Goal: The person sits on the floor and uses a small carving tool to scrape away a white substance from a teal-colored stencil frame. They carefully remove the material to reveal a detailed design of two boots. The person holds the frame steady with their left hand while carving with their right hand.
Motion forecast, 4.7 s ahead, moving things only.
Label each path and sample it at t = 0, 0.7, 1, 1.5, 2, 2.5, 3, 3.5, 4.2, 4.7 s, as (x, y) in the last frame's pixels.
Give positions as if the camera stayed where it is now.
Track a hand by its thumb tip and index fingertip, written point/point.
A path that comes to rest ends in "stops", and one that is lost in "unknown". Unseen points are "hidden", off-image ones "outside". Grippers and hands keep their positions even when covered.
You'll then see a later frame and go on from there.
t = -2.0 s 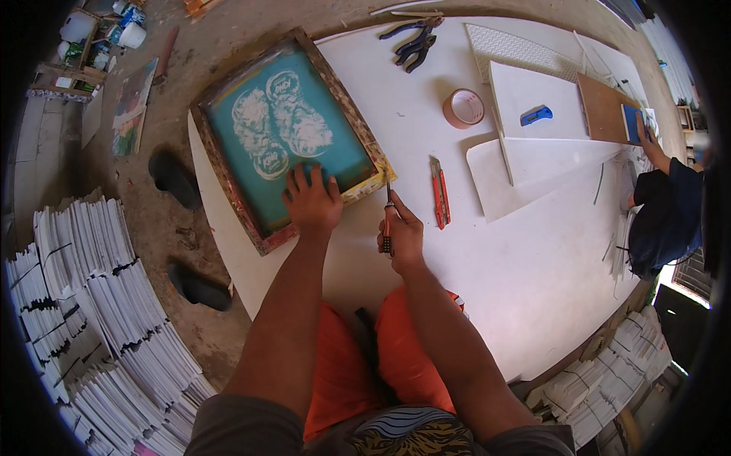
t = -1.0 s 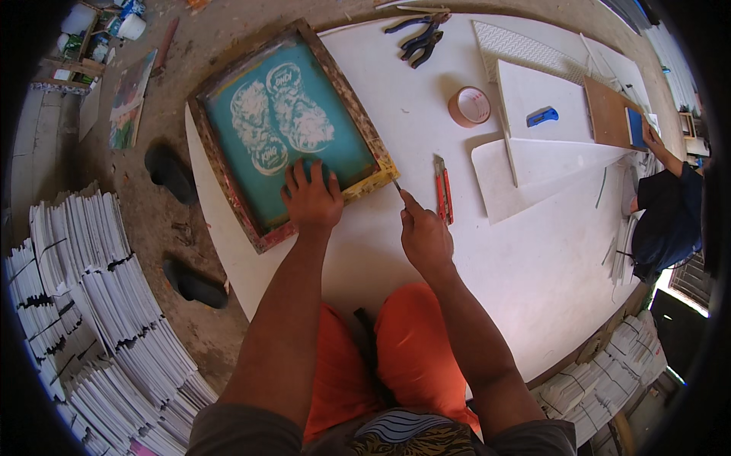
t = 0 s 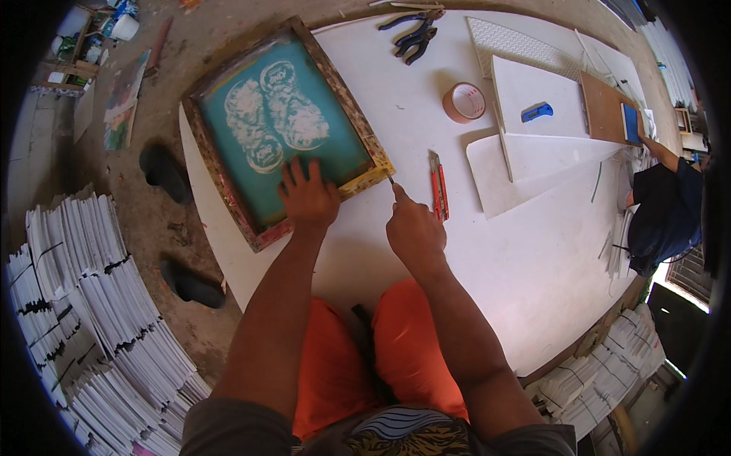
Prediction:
carving tool with red and black handle: (404, 203) (399, 207) (402, 209) (399, 215) (405, 213) (395, 212) stops
right hand: (401, 213)/(401, 189) (393, 212)/(394, 194) (392, 208)/(393, 188) (402, 203)/(391, 190) (402, 213)/(400, 195) (389, 217)/(388, 194) (382, 216)/(385, 191) (385, 217)/(389, 194) (379, 212)/(384, 194) (380, 212)/(384, 192)

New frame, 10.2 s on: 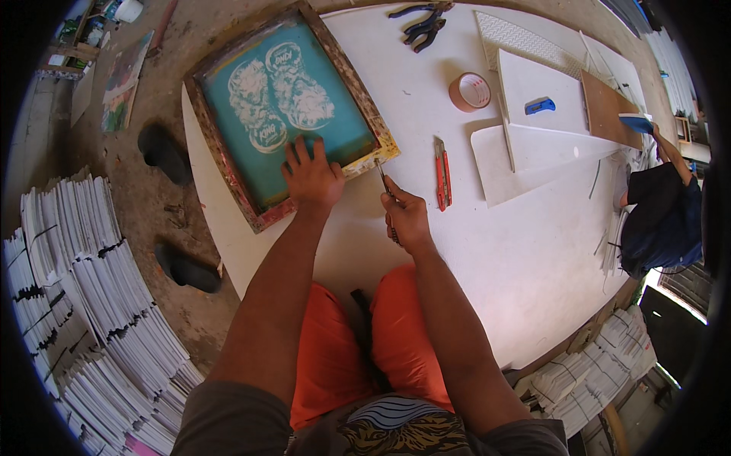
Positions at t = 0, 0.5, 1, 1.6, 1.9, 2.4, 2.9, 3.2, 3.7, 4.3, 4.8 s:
carving tool with red and black handle: (389, 199) (392, 205) (389, 198) (383, 198) (381, 198) (375, 205) (379, 198) (377, 199) (387, 204) (379, 203) (392, 199)
left hand: (328, 163)/(316, 140) (329, 164)/(316, 140) (331, 164)/(318, 139) (334, 165)/(319, 141) (333, 162)/(319, 138) (331, 162)/(317, 140) (328, 164)/(315, 141) (328, 163)/(316, 140) (327, 162)/(316, 140) (318, 198)/(302, 183) (310, 183)/(288, 180)
right hand: (383, 195)/(383, 182) (392, 191)/(383, 180) (381, 202)/(382, 181) (375, 199)/(380, 177) (373, 197)/(378, 179) (369, 195)/(372, 182) (370, 201)/(375, 184) (368, 198)/(373, 180) (390, 186)/(374, 179) (375, 217)/(378, 191) (389, 208)/(389, 184)

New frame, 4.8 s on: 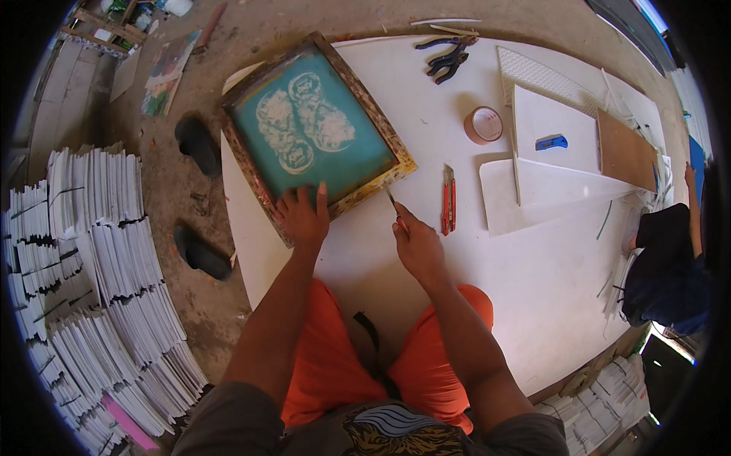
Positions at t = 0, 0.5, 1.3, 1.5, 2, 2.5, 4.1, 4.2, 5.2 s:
left hand: (329, 193)/(309, 188) (322, 187)/(310, 172) (332, 196)/(325, 173) stops

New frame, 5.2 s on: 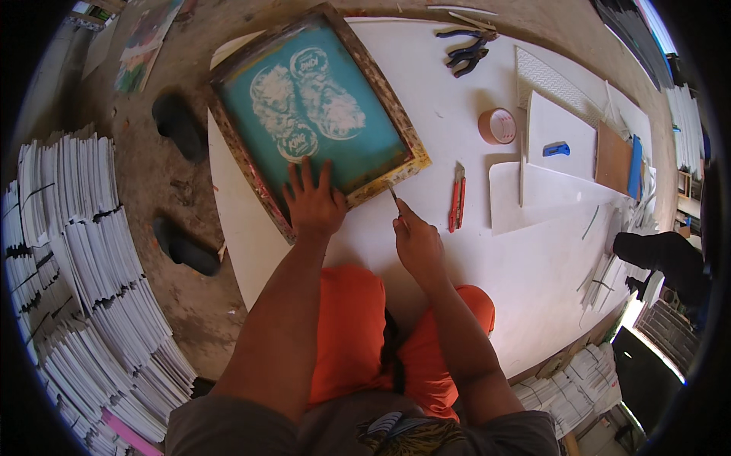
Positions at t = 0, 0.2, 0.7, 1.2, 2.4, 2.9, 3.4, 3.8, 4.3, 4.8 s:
right hand: (398, 221)/(400, 201) (398, 219)/(400, 199) (395, 213)/(396, 196) (389, 214)/(389, 201) (394, 228)/(396, 208) (393, 229)/(395, 208) (393, 229)/(396, 210) (390, 228)/(394, 211) (387, 225)/(386, 211) (391, 221)/(388, 207)

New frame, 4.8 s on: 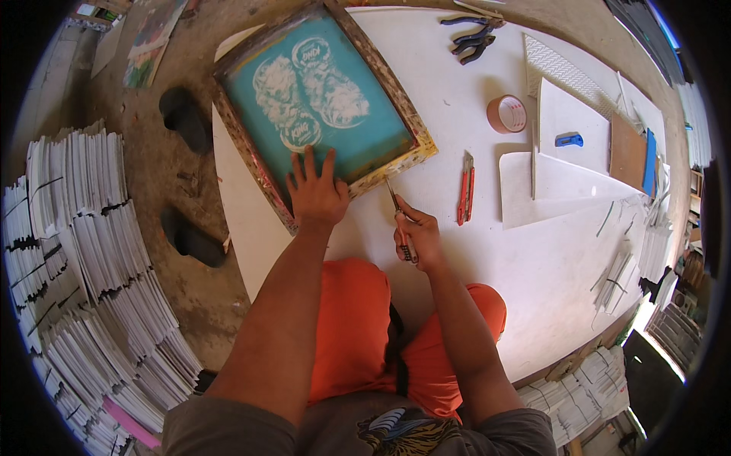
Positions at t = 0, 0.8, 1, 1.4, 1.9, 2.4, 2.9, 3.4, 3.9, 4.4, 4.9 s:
right hand: (397, 213)/(394, 199) (404, 224)/(404, 198) (402, 222)/(403, 198) (396, 219)/(397, 197) (392, 215)/(393, 190) (395, 214)/(395, 191) (390, 213)/(392, 190) (385, 213)/(388, 192) (390, 221)/(391, 198) (390, 225)/(390, 201) (383, 224)/(383, 201)

